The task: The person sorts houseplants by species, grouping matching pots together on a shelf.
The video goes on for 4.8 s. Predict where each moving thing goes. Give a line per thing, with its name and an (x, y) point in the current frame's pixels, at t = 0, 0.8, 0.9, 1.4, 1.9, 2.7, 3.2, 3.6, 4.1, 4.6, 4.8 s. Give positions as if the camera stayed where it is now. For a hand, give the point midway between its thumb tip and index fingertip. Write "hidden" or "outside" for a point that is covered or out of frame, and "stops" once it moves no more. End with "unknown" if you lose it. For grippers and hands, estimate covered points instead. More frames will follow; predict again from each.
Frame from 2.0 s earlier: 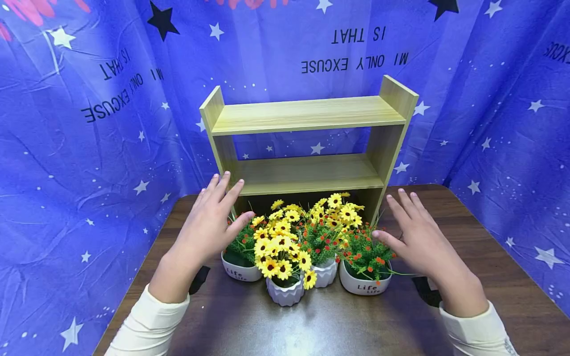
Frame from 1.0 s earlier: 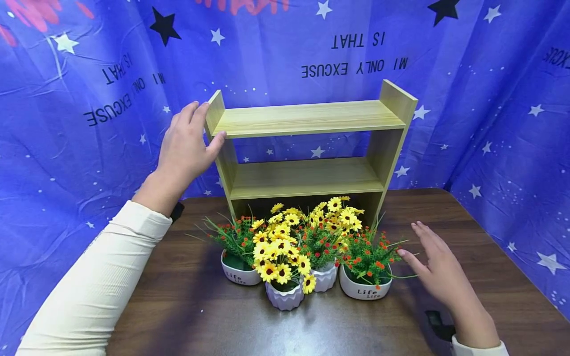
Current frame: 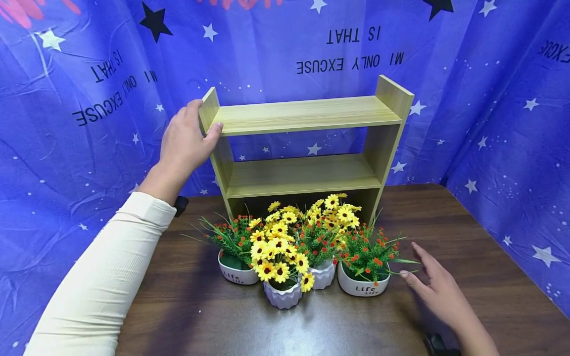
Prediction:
right hand: (409, 259) (423, 257) (424, 257) (402, 267) (383, 273) (376, 270) (377, 268) (375, 268) (377, 268) (384, 265) (389, 262)

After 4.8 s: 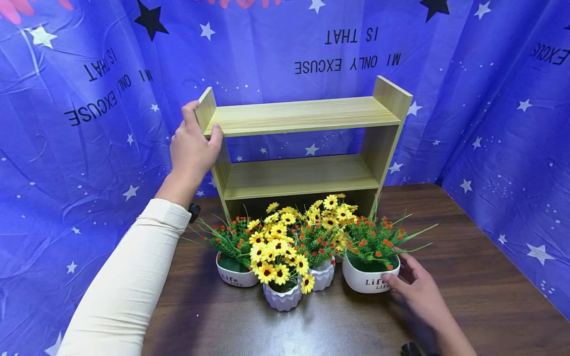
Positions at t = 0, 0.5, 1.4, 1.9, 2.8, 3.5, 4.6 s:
white oval 'Life' pot with red-flowered plant: (371, 260) (368, 261) (361, 265) (362, 265) (384, 238) (380, 188) (358, 168)
right hand: (389, 262) (386, 264) (373, 269) (374, 268) (399, 247) (396, 194) (372, 171)

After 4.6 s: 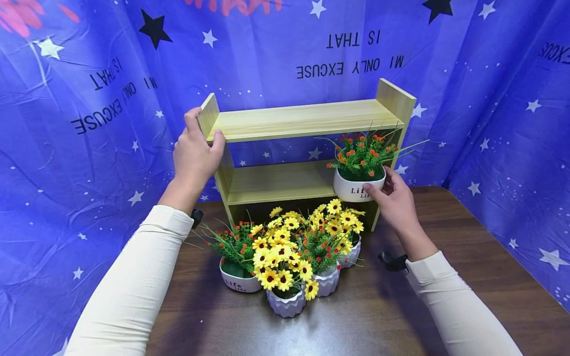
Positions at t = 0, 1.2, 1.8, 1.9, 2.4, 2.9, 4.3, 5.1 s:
white oval 'Life' pot with red-flowered plant: (361, 171) (353, 162) stops
ribbed white pot with yellow daisies: (340, 232) (340, 232) (340, 232) (340, 232) (340, 232) (340, 232) (342, 232) (351, 227)
right hand: (375, 174) (367, 162) (381, 192) (383, 202) (371, 232) (361, 243) (356, 246) (362, 235)

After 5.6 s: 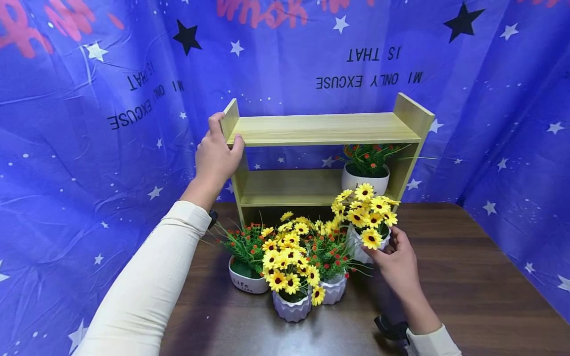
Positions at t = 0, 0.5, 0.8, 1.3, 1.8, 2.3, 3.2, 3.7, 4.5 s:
ribbed white pot with yellow daisies: (367, 224) (375, 209) (385, 186) (406, 117) (392, 97) (384, 87) stops
right hand: (377, 236) (384, 222) (395, 199) (412, 135) (401, 111) (389, 100) (412, 117) (404, 191) (368, 251)

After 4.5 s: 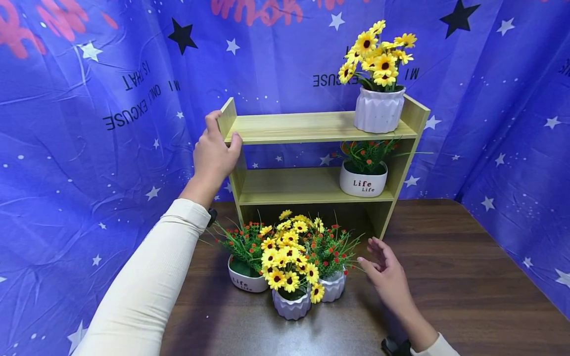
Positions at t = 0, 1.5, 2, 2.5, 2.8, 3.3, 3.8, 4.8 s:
ribbed white pot with red-flowered plant: (332, 265) (332, 264) (332, 259) (340, 243) (347, 221) (330, 194) (320, 183) (319, 177)
right hand: (366, 248) (326, 278) (332, 274) (342, 255) (348, 236) (336, 207) (325, 195) (325, 185)

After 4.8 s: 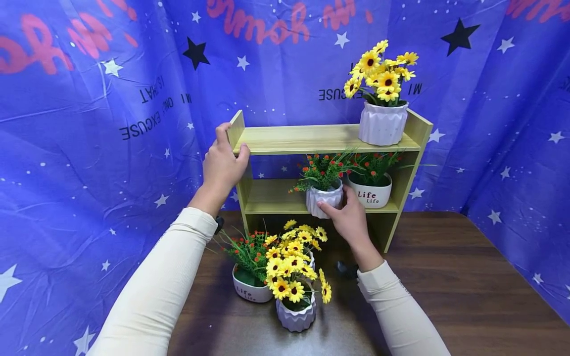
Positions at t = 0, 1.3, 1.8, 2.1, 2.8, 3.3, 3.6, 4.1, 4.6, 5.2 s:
right hand: (330, 194) (327, 187) (327, 186) (333, 198) (329, 241) (328, 273) (325, 294) (313, 312) (301, 308) (292, 302)

